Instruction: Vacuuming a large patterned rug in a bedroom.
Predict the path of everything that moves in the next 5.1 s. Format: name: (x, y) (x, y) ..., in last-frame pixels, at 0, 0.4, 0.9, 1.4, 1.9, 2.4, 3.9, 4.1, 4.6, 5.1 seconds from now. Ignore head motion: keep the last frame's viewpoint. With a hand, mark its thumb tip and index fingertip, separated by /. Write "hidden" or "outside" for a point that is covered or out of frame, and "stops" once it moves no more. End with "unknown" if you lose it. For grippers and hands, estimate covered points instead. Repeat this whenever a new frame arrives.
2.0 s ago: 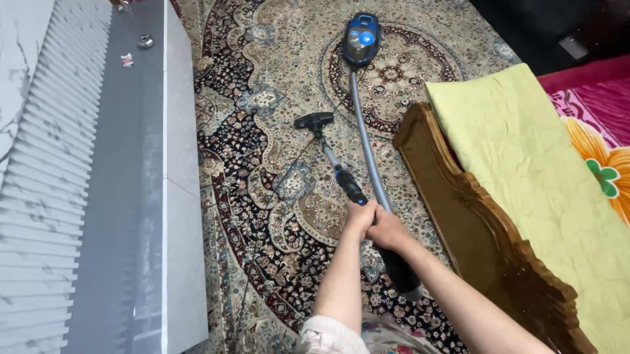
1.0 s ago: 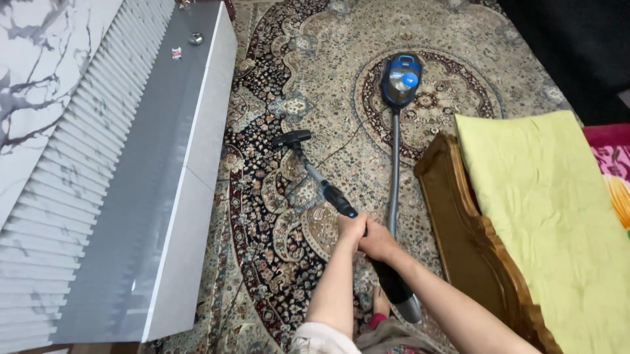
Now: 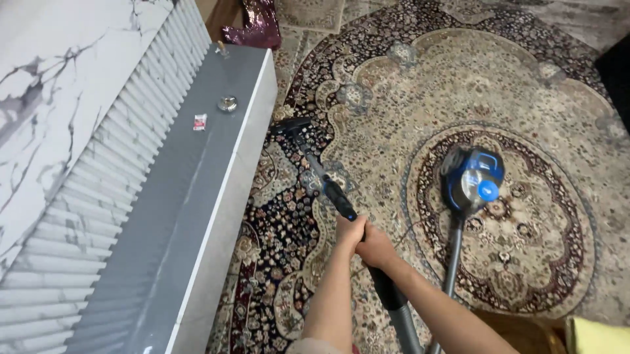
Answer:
vacuum cleaner wand with floor nozzle and hose: (337, 196) (316, 153) (338, 204) (373, 269) (349, 217) (359, 173) (397, 117) (393, 113) (418, 142) (462, 168)
left hand: (363, 217)/(344, 217) (339, 170)/(335, 178) (358, 215)/(352, 222) (397, 273)/(388, 281) (376, 228)/(369, 236) (390, 181)/(383, 193) (402, 82)/(398, 91) (394, 77)/(390, 86) (411, 125)/(409, 128) (488, 158)/(479, 163)
right hand: (352, 243)/(359, 231) (322, 186)/(332, 181) (356, 248)/(364, 233) (413, 321)/(413, 301) (382, 254)/(383, 240) (396, 208)/(399, 197) (466, 97)/(463, 94) (459, 93)/(457, 87) (484, 136)/(472, 132) (515, 184)/(501, 178)

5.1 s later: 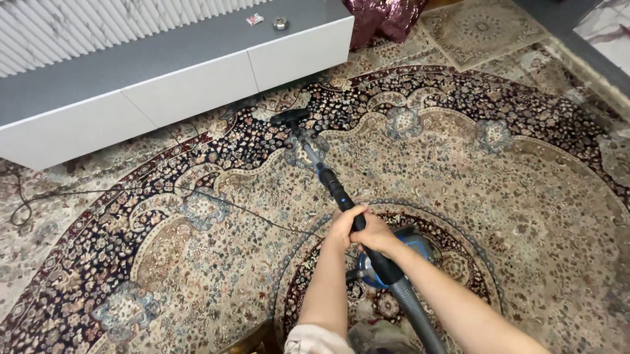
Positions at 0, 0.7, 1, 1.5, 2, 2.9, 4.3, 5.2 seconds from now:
vacuum cleaner wand with floor nozzle and hose: (334, 187) (378, 262) (383, 274) (348, 210) (297, 151) (327, 245) (258, 161) (304, 284)
left hand: (364, 205)/(360, 206) (410, 272)/(404, 273) (413, 280)/(407, 282) (381, 231)/(377, 234) (328, 175)/(325, 178) (358, 250)/(354, 252) (292, 182)/(290, 188) (341, 270)/(339, 271)
right hand: (351, 239)/(354, 228) (409, 319)/(408, 311) (416, 335)/(415, 328) (372, 262)/(374, 257) (312, 196)/(315, 194) (357, 302)/(359, 300) (277, 205)/(280, 204) (346, 340)/(349, 334)

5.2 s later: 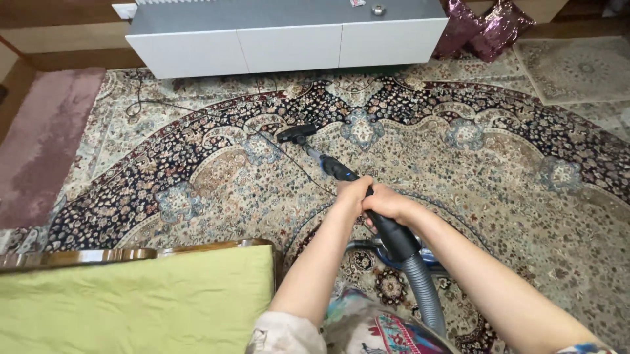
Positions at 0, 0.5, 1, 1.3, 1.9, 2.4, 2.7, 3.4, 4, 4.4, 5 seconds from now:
vacuum cleaner wand with floor nozzle and hose: (337, 170) (326, 155) (289, 91) (281, 74) (306, 132) (305, 158) (289, 132) (250, 72) (273, 150) (268, 161) (222, 95)
left hand: (368, 179)/(366, 185) (355, 177)/(352, 183) (316, 112)/(314, 119) (308, 95)/(307, 102) (333, 151)/(333, 158) (337, 167)/(337, 175) (320, 151)/(319, 159) (278, 89)/(277, 99) (304, 162)/(301, 168) (301, 169)/(302, 176) (253, 109)/(252, 118)
right hand: (357, 208)/(361, 207) (343, 198)/(343, 196) (301, 125)/(302, 125) (287, 102)/(290, 103) (317, 168)/(319, 170) (329, 198)/(330, 198) (307, 167)/(309, 168) (261, 101)/(263, 103) (295, 183)/(297, 181) (294, 197)/(296, 196) (242, 125)/(243, 123)

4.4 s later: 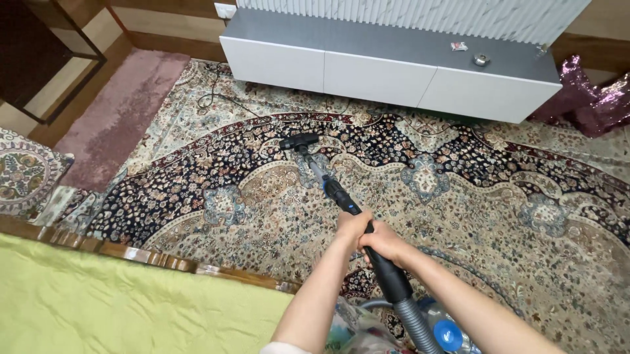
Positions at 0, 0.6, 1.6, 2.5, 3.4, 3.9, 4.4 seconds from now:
vacuum cleaner wand with floor nozzle and hose: (339, 195) (310, 115) (306, 145) (275, 84) (272, 139) (243, 87) (228, 82)
left hand: (368, 211)/(365, 218) (334, 136)/(330, 143) (331, 163)/(329, 171) (296, 99)/(295, 107) (301, 154)/(300, 163) (269, 105)/(270, 111) (252, 100)/(253, 107)
right hand: (358, 243)/(358, 241) (321, 150)/(322, 149) (320, 182)/(320, 184) (282, 107)/(284, 108) (292, 172)/(293, 171) (259, 116)/(261, 114) (241, 109)/(241, 107)

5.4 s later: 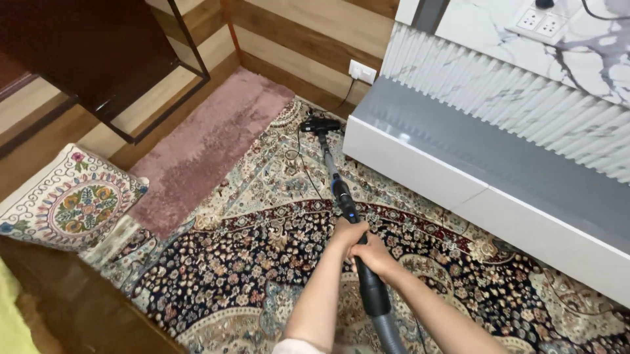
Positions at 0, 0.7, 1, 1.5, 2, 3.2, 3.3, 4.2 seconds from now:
vacuum cleaner wand with floor nozzle and hose: (345, 200) (352, 228) (370, 265) (332, 202) (314, 166) (385, 317) (375, 317) (322, 249)
left hand: (365, 224)/(360, 225) (373, 250)/(368, 255) (402, 275)/(396, 274) (361, 221)/(359, 222) (339, 186)/(336, 189) (421, 329)/(417, 331) (413, 326)/(408, 328) (356, 258)/(355, 261)
right hand: (350, 252)/(351, 251) (356, 289)/(358, 286) (389, 340)/(390, 333) (344, 268)/(346, 255) (317, 215)/(326, 200) outside outside (360, 314)/(358, 293)

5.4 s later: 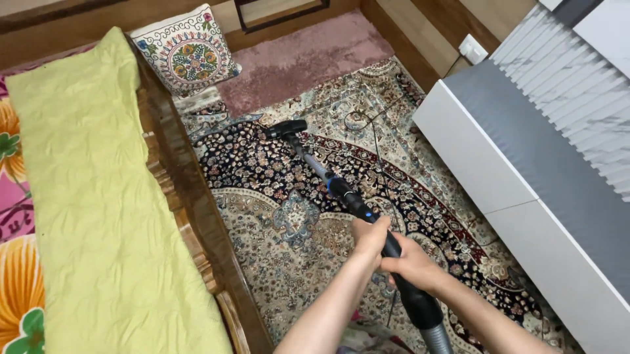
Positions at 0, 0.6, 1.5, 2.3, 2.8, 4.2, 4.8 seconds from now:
vacuum cleaner wand with floor nozzle and hose: (348, 197) (351, 181) (328, 214) (302, 226) (300, 268) (234, 125) (227, 151)
left hand: (387, 220)/(382, 226) (382, 199)/(375, 205) (359, 229)/(355, 234) (336, 236)/(335, 241) (341, 274)/(337, 278) (264, 144)/(261, 148) (260, 170)/(260, 175)
right hand: (380, 266)/(379, 253) (374, 243)/(374, 231) (346, 278)/(350, 261) (326, 296)/(327, 276) (331, 353)/(335, 319) (245, 165)/(249, 156) (240, 201)/(243, 192)

